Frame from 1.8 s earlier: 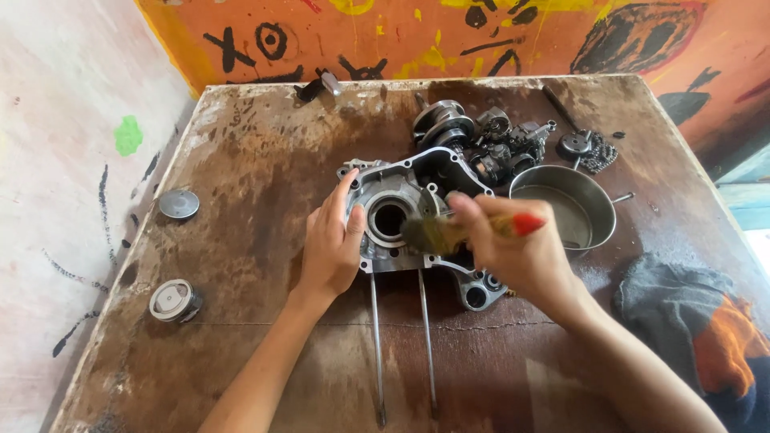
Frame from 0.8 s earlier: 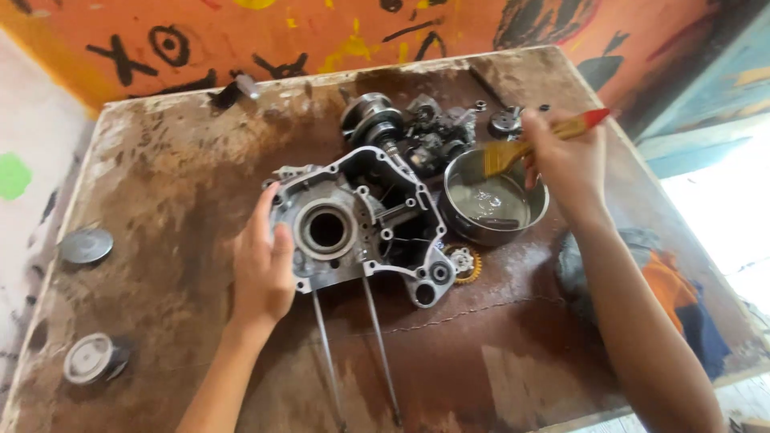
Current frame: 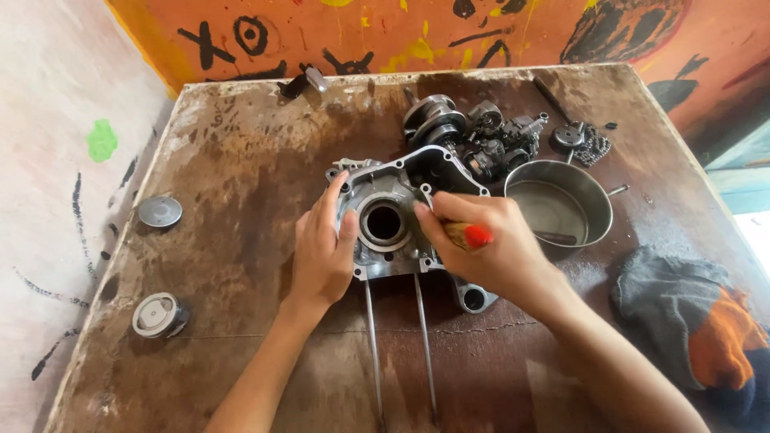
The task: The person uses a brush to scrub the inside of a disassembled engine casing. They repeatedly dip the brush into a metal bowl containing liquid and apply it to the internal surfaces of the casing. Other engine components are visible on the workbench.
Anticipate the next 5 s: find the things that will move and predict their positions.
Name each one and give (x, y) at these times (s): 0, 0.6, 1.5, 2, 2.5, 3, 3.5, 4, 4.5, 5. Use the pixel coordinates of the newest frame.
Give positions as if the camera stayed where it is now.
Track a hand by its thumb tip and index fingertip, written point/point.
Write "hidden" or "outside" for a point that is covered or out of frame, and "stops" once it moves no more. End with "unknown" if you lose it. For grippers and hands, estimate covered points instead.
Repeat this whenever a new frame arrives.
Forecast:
wooden paintbrush with red tip: (452, 230) (413, 243) (434, 229) (449, 225) (426, 242) (424, 228) (422, 241) (427, 212) (429, 236) (426, 219)
right hand: (423, 204)/(454, 227) (397, 229)/(429, 246) (407, 220)/(432, 236) (417, 215)/(446, 235) (402, 227)/(433, 244) (394, 226)/(415, 237) (393, 229)/(418, 237) (397, 208)/(422, 220) (397, 221)/(421, 233) (403, 212)/(424, 227)

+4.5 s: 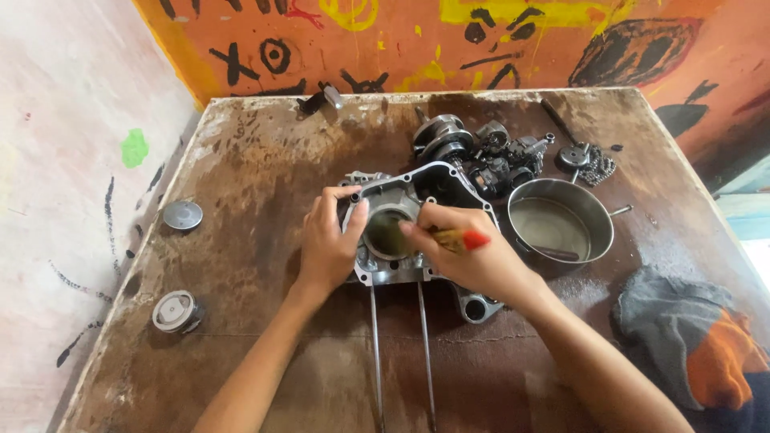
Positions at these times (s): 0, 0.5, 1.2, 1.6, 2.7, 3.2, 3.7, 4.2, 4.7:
wooden paintbrush with red tip: (433, 238) (431, 222) (431, 236) (448, 231) (454, 227) (454, 239) (447, 235) (453, 243) (426, 234)
right hand: (404, 223)/(426, 235) (409, 215)/(429, 229) (412, 222)/(433, 234) (419, 222)/(446, 236) (431, 210)/(460, 229) (426, 225)/(455, 238) (423, 218)/(446, 236) (423, 226)/(449, 241) (405, 237)/(425, 241)

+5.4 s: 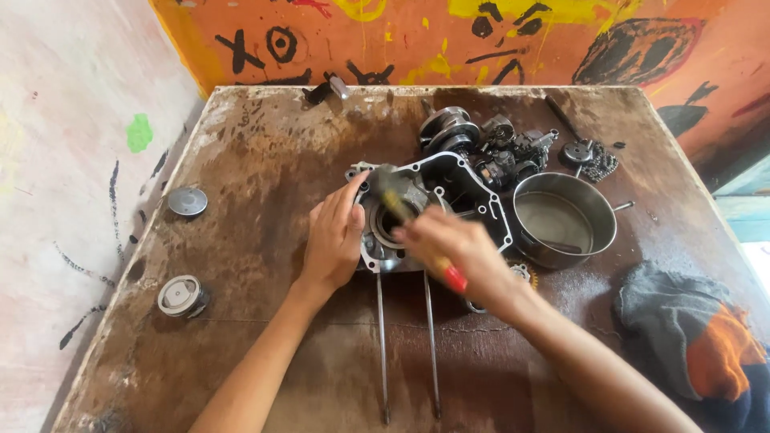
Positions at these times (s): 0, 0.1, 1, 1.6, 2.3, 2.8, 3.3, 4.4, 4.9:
wooden paintbrush with red tip: (419, 231) (413, 249) (411, 241) (413, 237) (434, 216) (444, 228) (447, 228) (474, 221) (456, 231)
left hand: (359, 208)/(362, 175) (359, 210)/(361, 175) (352, 211)/(358, 174) (340, 211)/(344, 163) (355, 214)/(361, 175) stops
right hand: (402, 241)/(411, 240) (397, 253)/(406, 250) (399, 246)/(404, 242) (400, 254)/(404, 245) (417, 217)/(430, 224) (424, 223)/(437, 231) (431, 215)/(447, 229) (441, 211)/(464, 225) (438, 218)/(461, 230)

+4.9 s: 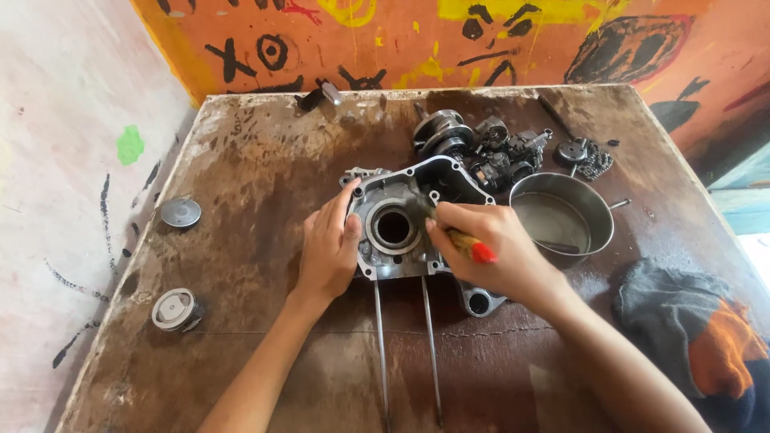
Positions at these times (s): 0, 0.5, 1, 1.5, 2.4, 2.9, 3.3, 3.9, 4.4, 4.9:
wooden paintbrush with red tip: (451, 233) (471, 221) (444, 244) (459, 228) (464, 227) (455, 232) (442, 237) (437, 239) (615, 200) (610, 180)
right hand: (432, 221)/(456, 233) (439, 213)/(465, 231) (423, 235)/(444, 242) (430, 220)/(449, 235) (435, 220)/(456, 231) (434, 219)/(454, 230) (424, 229)/(444, 237) (418, 232)/(437, 239) (602, 175)/(617, 195) (604, 154)/(606, 178)

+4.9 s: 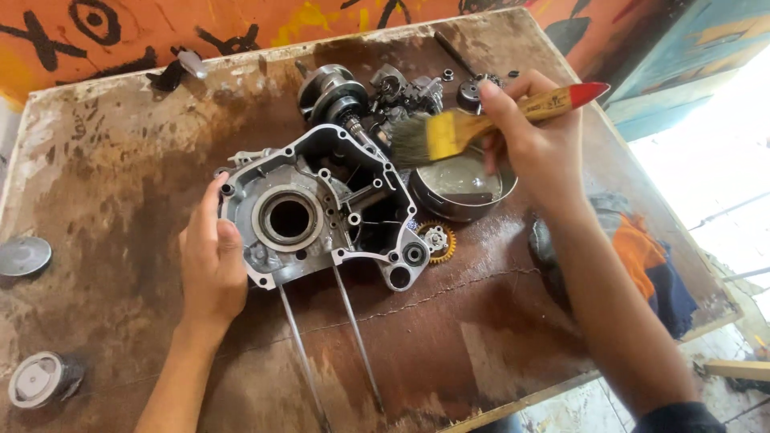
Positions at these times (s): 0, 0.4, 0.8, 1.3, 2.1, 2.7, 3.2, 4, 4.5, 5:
wooden paintbrush with red tip: (496, 121) (328, 188) (340, 207) (345, 201) (342, 213) (344, 220) (350, 204) (358, 217) (352, 213) (370, 204)
right hand: (484, 94)/(492, 120) (298, 181)/(326, 189) (310, 189)/(345, 201) (311, 191)/(340, 206) (313, 200)/(344, 209) (318, 207)/(351, 218) (324, 195)/(359, 209) (329, 202)/(362, 211) stops

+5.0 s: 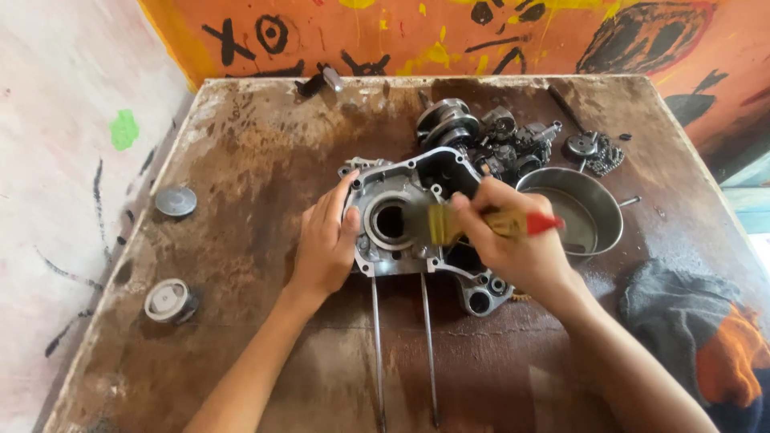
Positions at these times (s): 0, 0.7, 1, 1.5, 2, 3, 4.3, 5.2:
wooden paintbrush with red tip: (481, 224) (469, 221) (471, 222) (462, 239) (464, 231) (462, 231) (444, 244) (474, 241)
left hand: (355, 210)/(353, 174) (355, 211)/(355, 177) (355, 211)/(355, 177) (355, 209)/(354, 177) (356, 210)/(355, 178) (356, 211)/(355, 177) (356, 209)/(356, 176) (389, 346)/(450, 357)
right hand: (447, 210)/(474, 230) (446, 206)/(472, 224) (445, 207)/(470, 227) (442, 217)/(470, 235) (443, 211)/(467, 231) (445, 208)/(468, 227) (426, 228)/(450, 246) (455, 221)/(476, 231)

